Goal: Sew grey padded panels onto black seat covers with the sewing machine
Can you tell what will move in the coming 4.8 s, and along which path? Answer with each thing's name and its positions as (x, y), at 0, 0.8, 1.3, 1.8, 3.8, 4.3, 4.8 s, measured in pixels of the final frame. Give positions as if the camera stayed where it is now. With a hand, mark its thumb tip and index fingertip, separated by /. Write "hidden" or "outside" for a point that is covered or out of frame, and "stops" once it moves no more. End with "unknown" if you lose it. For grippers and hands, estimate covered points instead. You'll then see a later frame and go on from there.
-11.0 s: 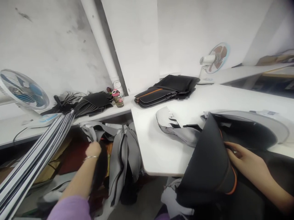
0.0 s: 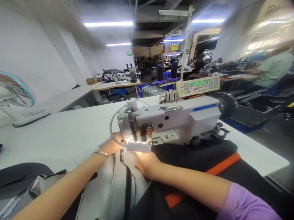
grey padded panel: (117, 186) (120, 193) (118, 205) (119, 203) (122, 195) (126, 189) (126, 189)
black seat cover with orange stripe: (202, 174) (202, 174) (188, 194) (185, 194) (203, 177) stops
left hand: (125, 141)/(126, 146) (127, 151)/(129, 153) (126, 153)/(129, 154) (127, 154)/(129, 155) (132, 154)/(130, 160) unknown
right hand: (136, 167)/(133, 158) (135, 204)/(131, 192) outside outside (141, 178)/(133, 169) (143, 181)/(138, 170) (142, 179)/(138, 171)

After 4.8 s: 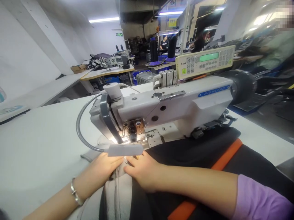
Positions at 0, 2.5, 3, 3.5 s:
grey padded panel: (115, 196) hidden hidden (120, 184)
black seat cover with orange stripe: (207, 177) hidden hidden (203, 163)

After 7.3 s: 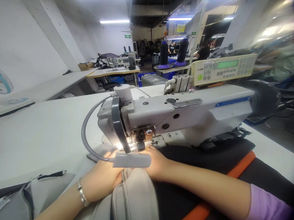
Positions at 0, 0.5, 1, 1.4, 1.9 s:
grey padded panel: (131, 196) (133, 193) (126, 202) (126, 202) (129, 199)
black seat cover with orange stripe: (216, 180) (219, 179) (215, 184) (216, 188) (219, 188)
right hand: (133, 171)/(140, 165) (139, 163)/(144, 164) (136, 161)/(141, 164) (140, 160)/(141, 163) (140, 162)/(145, 164)

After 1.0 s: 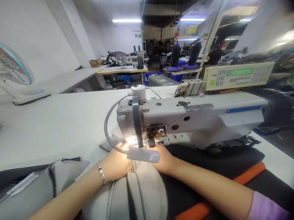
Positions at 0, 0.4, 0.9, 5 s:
grey padded panel: (133, 193) (133, 193) (136, 190) (96, 174)
black seat cover with orange stripe: (221, 186) (221, 191) (223, 191) outside
left hand: (131, 159)/(133, 160) (131, 157)/(131, 160) (131, 159)/(133, 161) (134, 164)/(139, 156)

